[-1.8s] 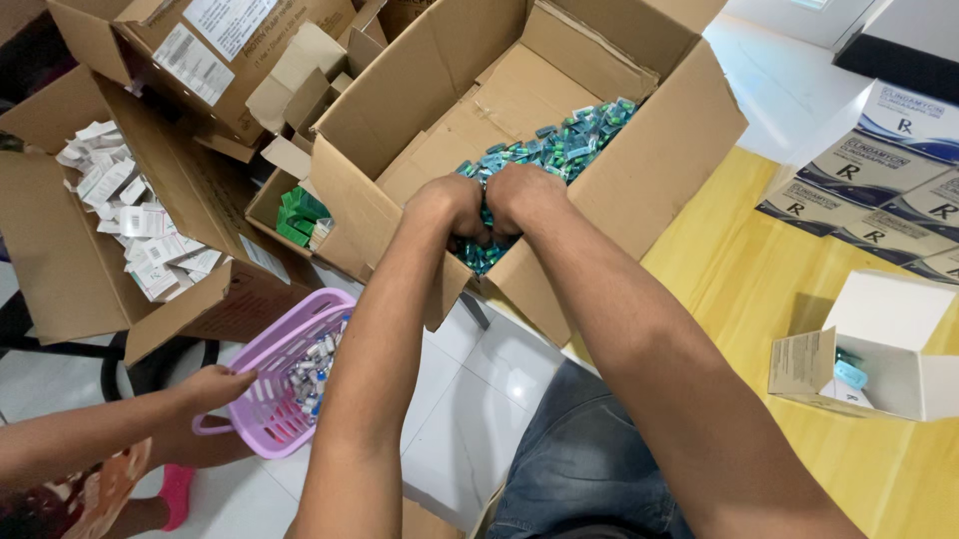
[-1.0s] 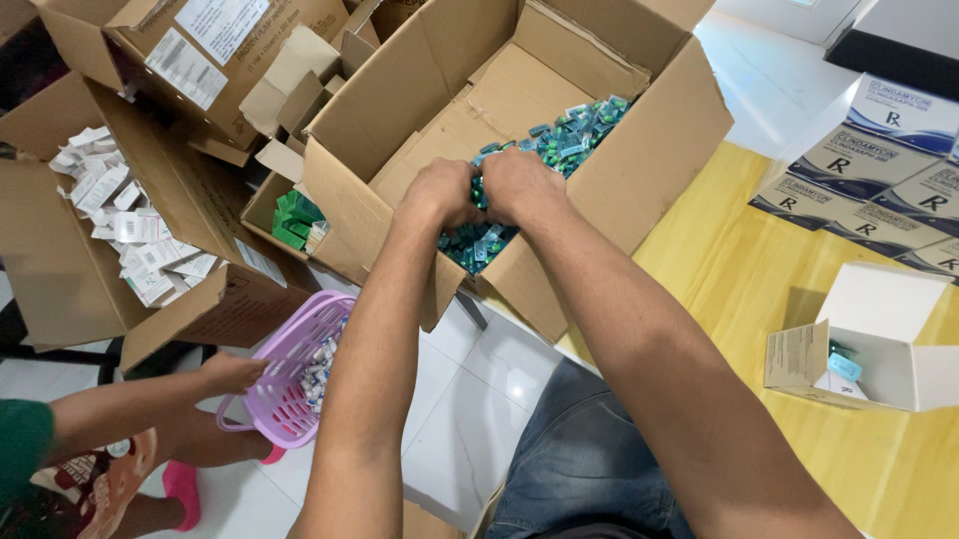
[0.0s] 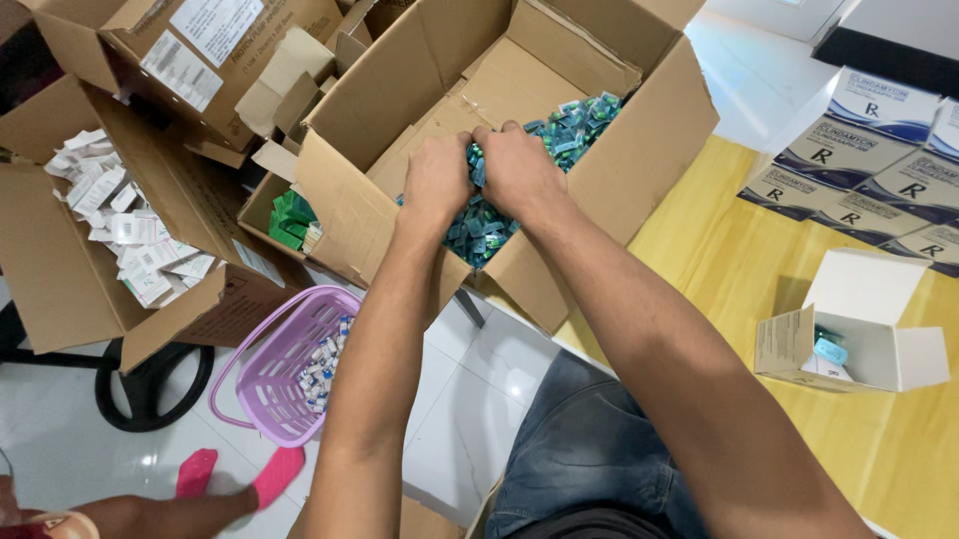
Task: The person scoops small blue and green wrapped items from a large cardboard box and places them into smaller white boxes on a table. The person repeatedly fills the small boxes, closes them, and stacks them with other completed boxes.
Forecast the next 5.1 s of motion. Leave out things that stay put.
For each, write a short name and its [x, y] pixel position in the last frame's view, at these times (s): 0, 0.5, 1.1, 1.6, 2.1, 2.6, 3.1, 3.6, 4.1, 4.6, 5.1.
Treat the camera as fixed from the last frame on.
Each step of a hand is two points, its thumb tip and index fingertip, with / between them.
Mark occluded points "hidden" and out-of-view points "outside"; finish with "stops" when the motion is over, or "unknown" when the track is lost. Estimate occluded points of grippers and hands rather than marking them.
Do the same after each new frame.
heap of blue-green wrapped capsules: [475, 163] [487, 140] [687, 206] [735, 303] [781, 324] [789, 317] [790, 311] [789, 312] [794, 312] [786, 313] [791, 319]
left hand: [462, 177]/[470, 145] [467, 128]/[472, 120] [668, 182]/[670, 184] [710, 292]/[717, 279] [763, 326]/[797, 294] [762, 327]/[813, 284] [779, 322]/[794, 288] [775, 312]/[789, 288] [795, 296]/[803, 280] [770, 349]/[770, 282] [772, 338]/[758, 294]
right hand: [495, 183]/[480, 141] [498, 146]/[489, 109] [692, 212]/[700, 172] [735, 315]/[748, 279] [783, 337]/[804, 301] [787, 326]/[826, 291] [786, 323]/[838, 287] [785, 330]/[843, 289] [791, 341]/[831, 290] [812, 322]/[847, 294] outside

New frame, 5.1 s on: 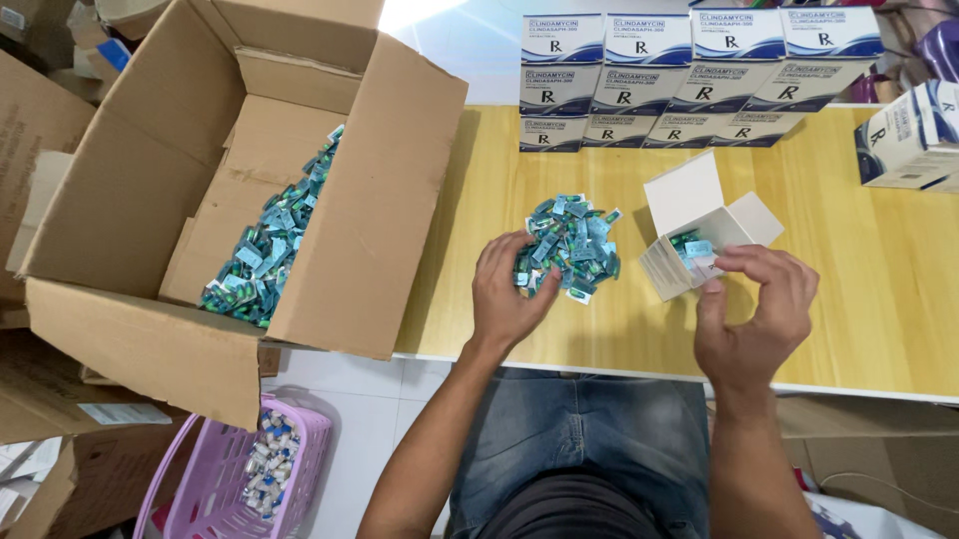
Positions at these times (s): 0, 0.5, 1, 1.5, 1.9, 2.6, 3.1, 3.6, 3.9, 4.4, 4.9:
handful of blue-green wrapped capsules: hidden hidden hidden hidden hidden [696, 204] [746, 201] [750, 203] [756, 200] [759, 190] [765, 191]
left hand: [556, 271]/[531, 239] [552, 265]/[523, 234] [572, 302]/[544, 225] [575, 312]/[548, 231] [576, 308]/[543, 227] [575, 308]/[540, 225] [574, 308]/[545, 228] stops
right hand: [710, 278]/[720, 269] [663, 279]/[677, 252] [561, 294]/[580, 244] [562, 267]/[572, 231] [553, 250]/[563, 230] [669, 190]/[691, 186] [721, 188]/[739, 186] [738, 176]/[747, 191] [748, 170]/[758, 200] [734, 175]/[752, 205] [734, 177]/[752, 205]

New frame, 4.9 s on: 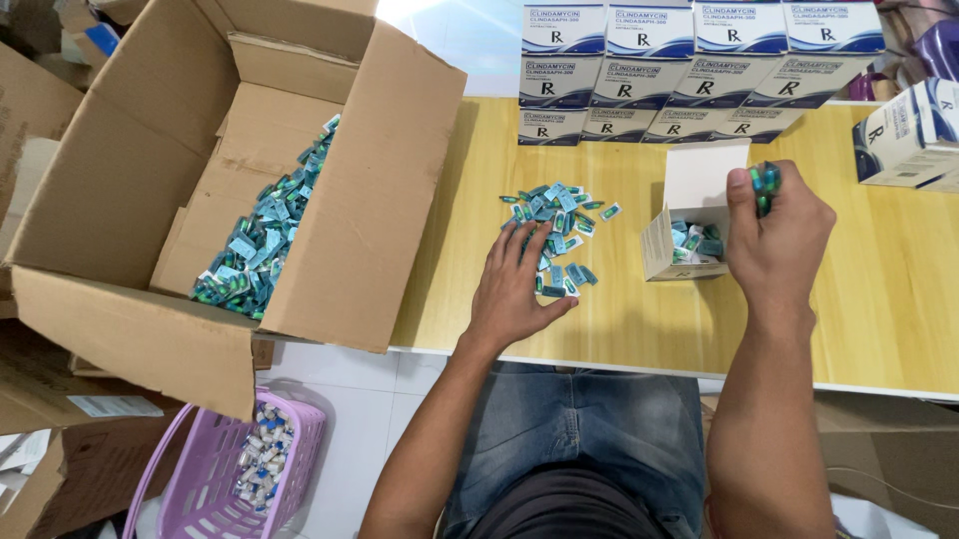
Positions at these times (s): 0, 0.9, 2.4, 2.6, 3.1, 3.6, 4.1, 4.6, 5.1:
heap of blue-green wrapped capsules: [554, 234] [554, 234] [534, 244] [535, 245] [547, 245] [547, 245] [547, 245] [547, 245] [536, 246]
handful of blue-green wrapped capsules: hidden hidden hidden hidden [698, 177] [744, 189] hidden hidden hidden
left hand: [573, 303]/[546, 223] [571, 304]/[544, 222] [572, 304]/[518, 219] stops
right hand: [734, 171]/[751, 200] [766, 161]/[745, 177] [541, 255]/[537, 229] [542, 250]/[537, 234] [683, 189]/[697, 158] [731, 199]/[744, 170] [747, 202]/[751, 184] [645, 260]/[661, 264] [529, 275]/[568, 216]

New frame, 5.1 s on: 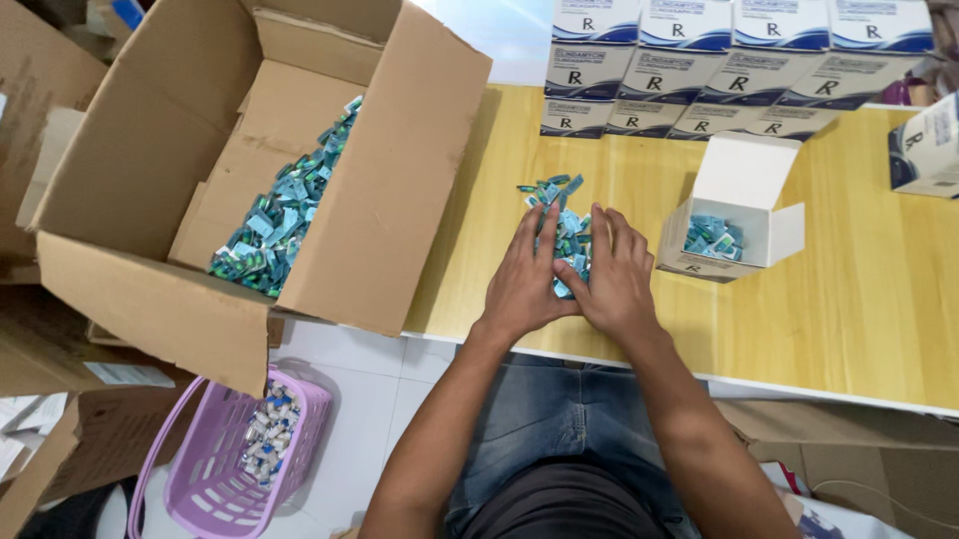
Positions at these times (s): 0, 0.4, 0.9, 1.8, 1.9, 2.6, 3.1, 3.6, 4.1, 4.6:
heap of blue-green wrapped capsules: [563, 234] [554, 233] [562, 233] [564, 232] [564, 232] [564, 232] [564, 232] [556, 216] stops
handful of blue-green wrapped capsules: hidden hidden [585, 245] [786, 190] [771, 191] hidden hidden hidden hidden hidden
handful of blue-green wrapped capsules: hidden hidden hidden hidden hidden hidden hidden hidden [587, 231] [786, 182]
left hand: [590, 300]/[552, 200] [596, 311]/[544, 201] [597, 312]/[540, 199] [597, 315]/[547, 202] [598, 316]/[547, 202] [596, 316]/[547, 202] [562, 251]/[535, 203] stops
right hand: [554, 263]/[598, 204] [556, 244]/[566, 222] [574, 230]/[582, 218] [761, 185]/[775, 186] [746, 188]/[765, 186] [737, 175]/[745, 176] [552, 308]/[593, 224] [560, 269]/[554, 244] [574, 229]/[580, 217] [769, 162]/[778, 166]

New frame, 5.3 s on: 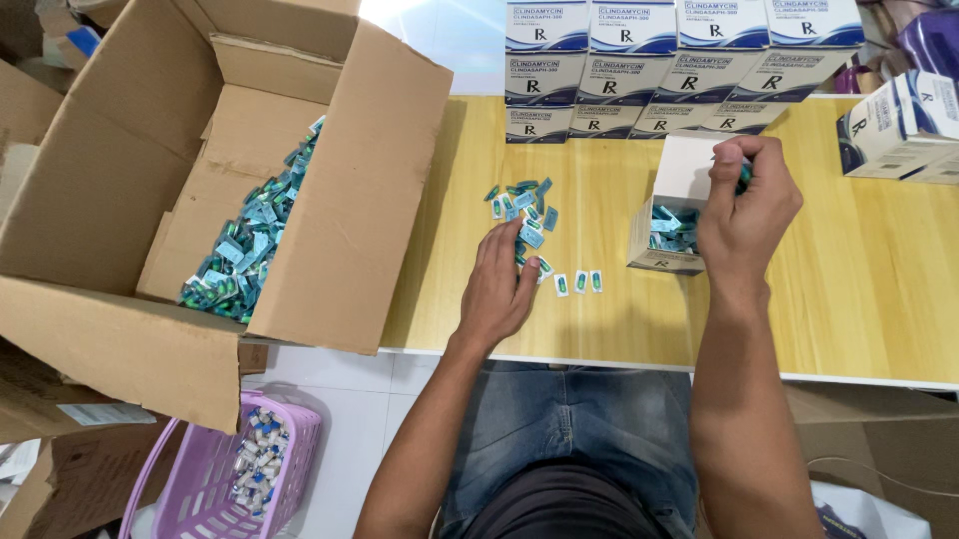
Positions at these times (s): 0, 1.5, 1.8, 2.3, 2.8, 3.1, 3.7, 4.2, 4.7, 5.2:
left hand: [534, 258]/[517, 218] [538, 262]/[508, 213] [535, 263]/[505, 214] [512, 272]/[511, 219] [506, 269]/[497, 217] [505, 274]/[499, 222] [508, 271]/[504, 220] stops
right hand: [729, 143]/[724, 158] [676, 270]/[699, 227] [763, 244]/[848, 214] [561, 296]/[577, 252] [526, 267]/[526, 243] [530, 259]/[529, 246] [685, 225]/[682, 202] [549, 295]/[550, 250] [552, 298]/[558, 289] [530, 293]/[527, 277]

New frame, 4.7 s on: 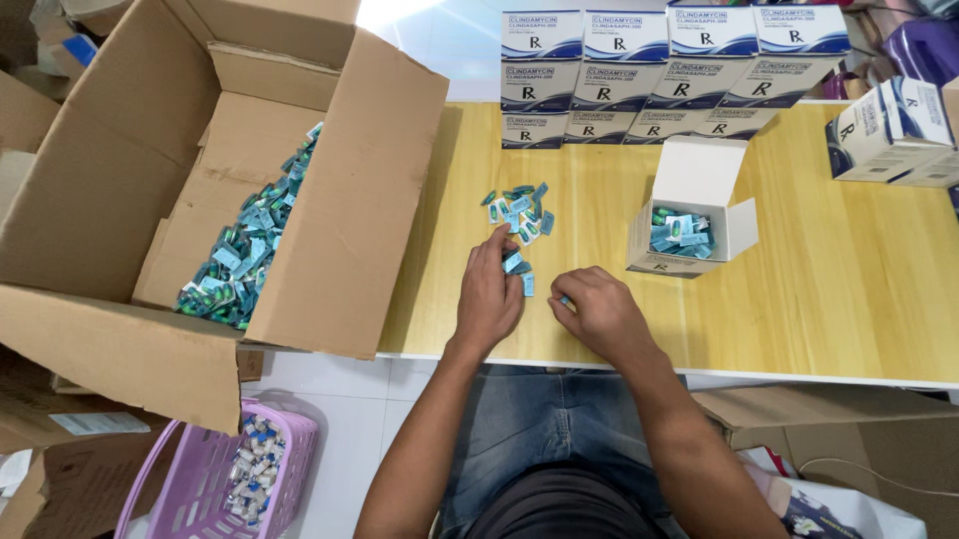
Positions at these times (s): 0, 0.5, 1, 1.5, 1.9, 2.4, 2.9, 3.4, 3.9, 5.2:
small white and blue medicine box: [682, 234] [682, 234] [682, 234] [678, 232] [634, 250] [626, 264] [630, 280] [629, 272] [629, 272] [742, 137]
left hand: [509, 274]/[506, 226] [508, 274]/[507, 225] [509, 275]/[508, 226] [504, 266]/[503, 224] [506, 270]/[503, 226] [613, 289]/[610, 252] [597, 273]/[608, 241] [598, 281]/[606, 252] [595, 288]/[606, 267] [622, 314]/[615, 269]
right hand: [551, 301]/[557, 293] [529, 297]/[526, 281] [685, 225]/[685, 212] [679, 272]/[707, 218] [633, 288]/[657, 230] [640, 297]/[654, 255] [656, 305]/[660, 244] [658, 294]/[659, 246] [658, 290]/[657, 257] [763, 159]/[769, 136]

